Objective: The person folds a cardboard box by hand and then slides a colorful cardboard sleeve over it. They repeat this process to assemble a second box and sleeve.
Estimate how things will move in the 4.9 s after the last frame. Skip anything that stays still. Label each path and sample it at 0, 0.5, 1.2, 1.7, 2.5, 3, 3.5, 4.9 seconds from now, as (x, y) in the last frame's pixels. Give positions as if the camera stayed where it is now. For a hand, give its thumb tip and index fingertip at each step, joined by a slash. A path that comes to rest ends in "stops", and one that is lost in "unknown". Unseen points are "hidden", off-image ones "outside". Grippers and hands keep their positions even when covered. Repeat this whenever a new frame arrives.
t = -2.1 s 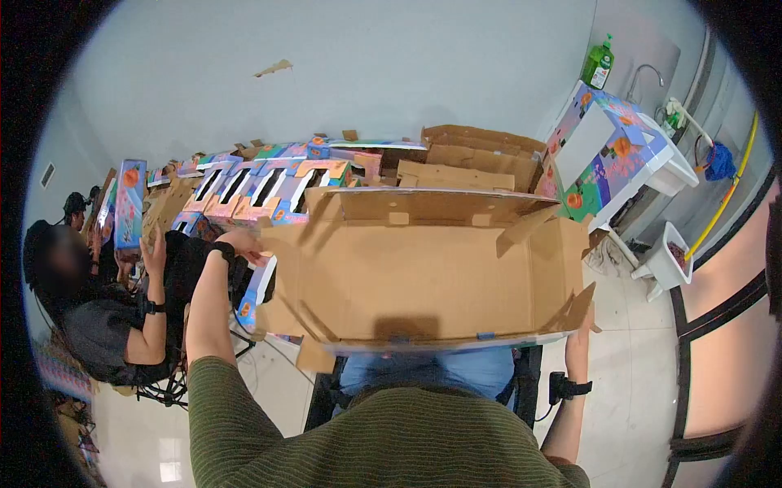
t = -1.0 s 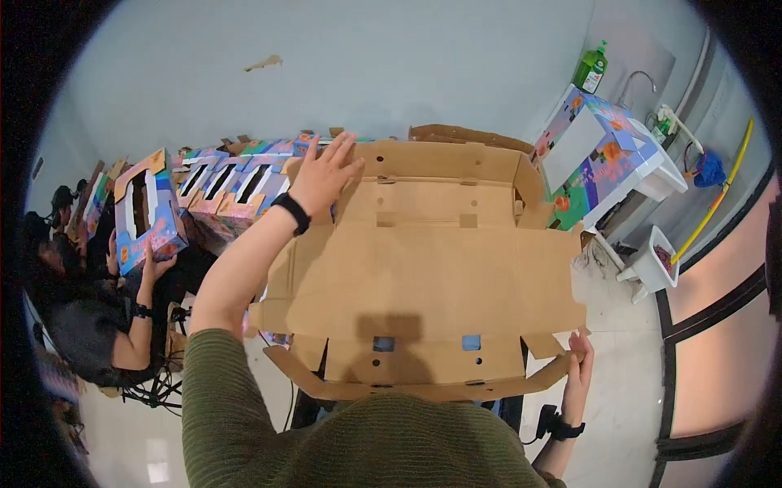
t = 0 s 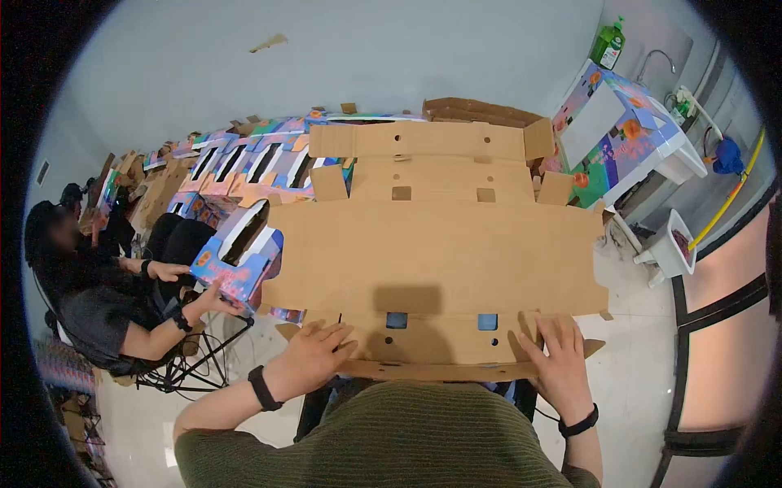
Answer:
large printed cardboard box: (437, 256) (444, 244) (478, 108) (460, 161) (456, 167) (451, 179) stops
left hand: (337, 363)/(354, 343) (299, 302)/(326, 266) (384, 61)/(406, 37) (402, 172)/(412, 163) (416, 183)/(429, 170) (406, 214)/(417, 204) (385, 216)/(392, 204) (387, 197)/(382, 206)
right hand: (535, 369)/(526, 334) (605, 345)/(584, 308) (597, 106)/(576, 76) (522, 189)/(508, 176) (513, 205)/(506, 189) (496, 244)/(487, 228) (491, 240)/(483, 225) (513, 245)/(510, 254)

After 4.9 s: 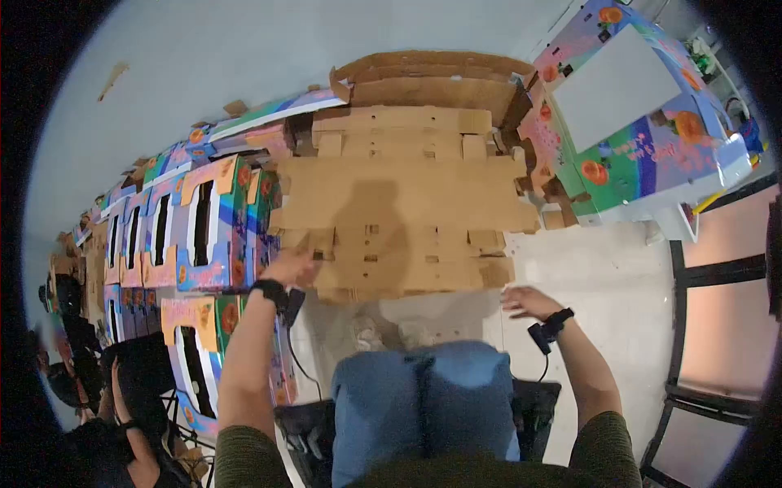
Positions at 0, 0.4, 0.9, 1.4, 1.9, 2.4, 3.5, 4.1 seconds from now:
large printed cardboard box: (403, 198) (401, 197) (399, 192) (408, 196) (413, 194) (407, 195) (387, 276) (387, 276)
colorful peach-print box: (198, 360) (198, 360) (198, 360) (198, 360) (198, 360) (198, 360) (204, 355) (169, 384)
left hand: (312, 256)/(311, 264) (313, 273)/(318, 274) (315, 268)/(318, 268) (325, 288)/(328, 290) (338, 295)/(341, 266) (346, 294)/(354, 276) (229, 397)/(200, 387) (203, 439)/(180, 422)
right hand: (506, 293)/(501, 296) (476, 276)/(470, 281) (496, 260)/(490, 259) (500, 267)/(494, 265) (489, 262)/(505, 244) (473, 258)/(483, 246) (579, 383)/(593, 356) (571, 401)/(566, 381)

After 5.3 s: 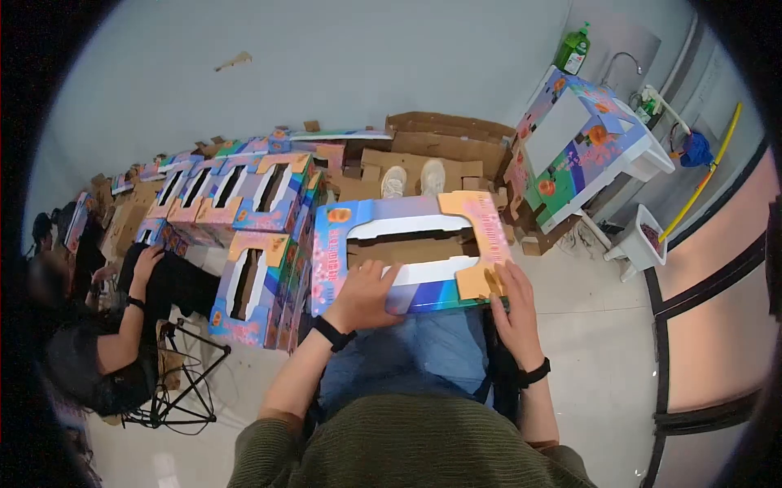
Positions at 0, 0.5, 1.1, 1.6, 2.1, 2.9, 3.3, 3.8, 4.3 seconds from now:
colorful peach-print box: (412, 253) (410, 263) (410, 263) (418, 260) (427, 261) stops
colorful peach-print box: (250, 287) (250, 287) (254, 284) (263, 271) (295, 224) (415, 182) stops
left hand: (397, 319)/(398, 267) (287, 271)/(283, 242) (270, 318)/(246, 307) (287, 299)/(257, 288) (288, 245)/(266, 229) (377, 190)/(367, 184) (356, 216)/(354, 191) (411, 327)/(413, 283) (440, 335)/(450, 298)
right hand: (496, 298)/(502, 270) (470, 320)/(479, 290) (465, 336)/(475, 290) (467, 335)/(472, 291) (471, 338)/(478, 297) (486, 321)/(478, 299) (466, 339)/(481, 298) (462, 334)/(478, 293) (580, 286)/(561, 269)

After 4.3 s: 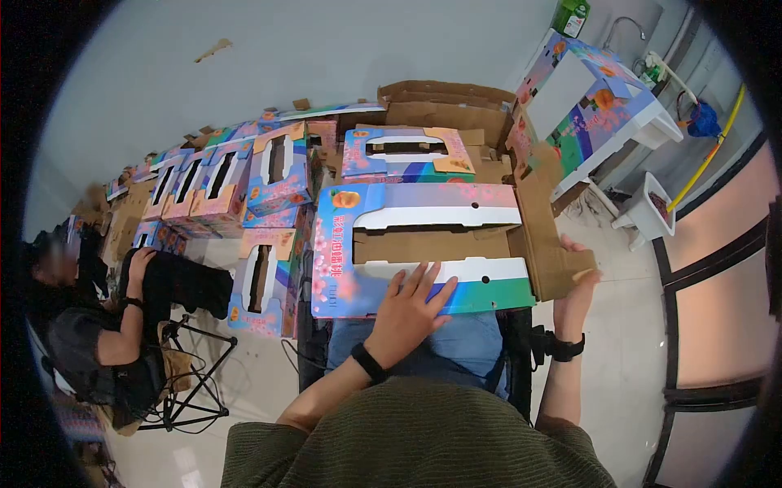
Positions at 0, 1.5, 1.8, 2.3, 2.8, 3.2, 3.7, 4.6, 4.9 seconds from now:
colorful peach-print box: (428, 248) (424, 250) (424, 250) (418, 246) (424, 245) (433, 242) (442, 239) (443, 231) (434, 233)
left hand: (444, 319)/(454, 280) (390, 316)/(384, 277) (389, 315)/(379, 273) (275, 264)/(275, 245) (244, 280)/(249, 278) (260, 259)/(249, 220) (448, 310)/(464, 270) (424, 199)/(413, 183) (421, 214)/(416, 197)
right hand: (594, 265)/(572, 245) (434, 294)/(439, 265) stops

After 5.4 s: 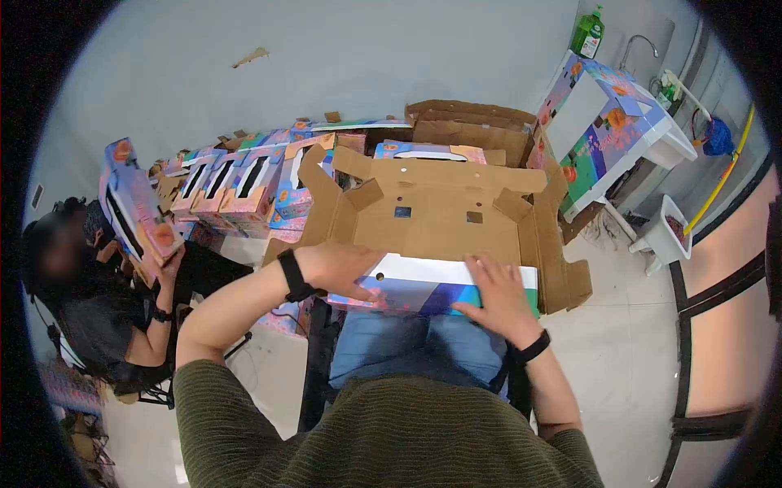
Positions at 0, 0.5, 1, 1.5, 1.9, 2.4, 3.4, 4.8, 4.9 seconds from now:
colorful peach-print box: (434, 244) (429, 261) (424, 262) (432, 261) (429, 257) (426, 264) (416, 269) stops
left hand: (373, 302)/(384, 251) (344, 327)/(333, 308) (331, 340)/(326, 302) (330, 356)/(331, 320) (310, 370)/(316, 341) (375, 243)/(369, 209) (260, 233)/(265, 224) (271, 309)/(278, 293) (292, 333)/(300, 317)
right hand: (456, 307)/(472, 257) (510, 340)/(524, 311) (530, 342)/(545, 305) (538, 353)/(538, 342) (557, 346)/(559, 313) (477, 241)/(487, 218) (486, 253)/(496, 234) stops

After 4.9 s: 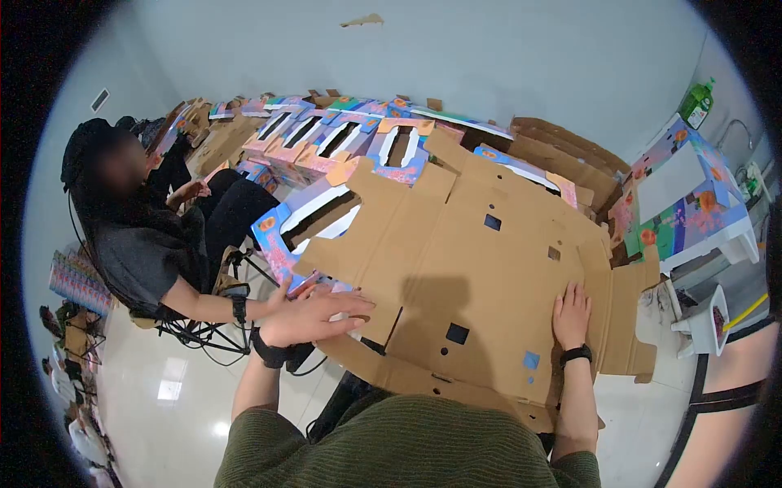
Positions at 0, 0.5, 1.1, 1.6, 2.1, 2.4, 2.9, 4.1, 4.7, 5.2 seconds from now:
colorful peach-print box: (489, 289) (488, 284) (493, 282) (494, 282) (498, 284) (500, 284) (500, 285) (517, 302) (505, 368) (505, 368)
colorful peach-print box: (312, 222) (312, 222) (322, 225) (328, 226) (333, 223) (332, 239) (318, 255) (460, 180) (550, 301) (554, 308)
left hand: (359, 325)/(370, 309) (319, 285)/(327, 284) (347, 292)/(337, 277) (344, 298)/(328, 283) (346, 298)/(329, 280) (353, 304)/(331, 281) (314, 278)/(291, 256) (345, 232)/(324, 182) (431, 322)/(467, 277) (476, 348)/(514, 301)
right hand: (559, 297)/(573, 282) (559, 296)/(574, 280) (560, 298)/(575, 283) (559, 299)/(575, 283) (560, 299)/(576, 284) (559, 299)/(576, 285) (559, 300)/(574, 285) (552, 323)/(561, 310) (605, 349)/(615, 333) (548, 372)/(567, 328)

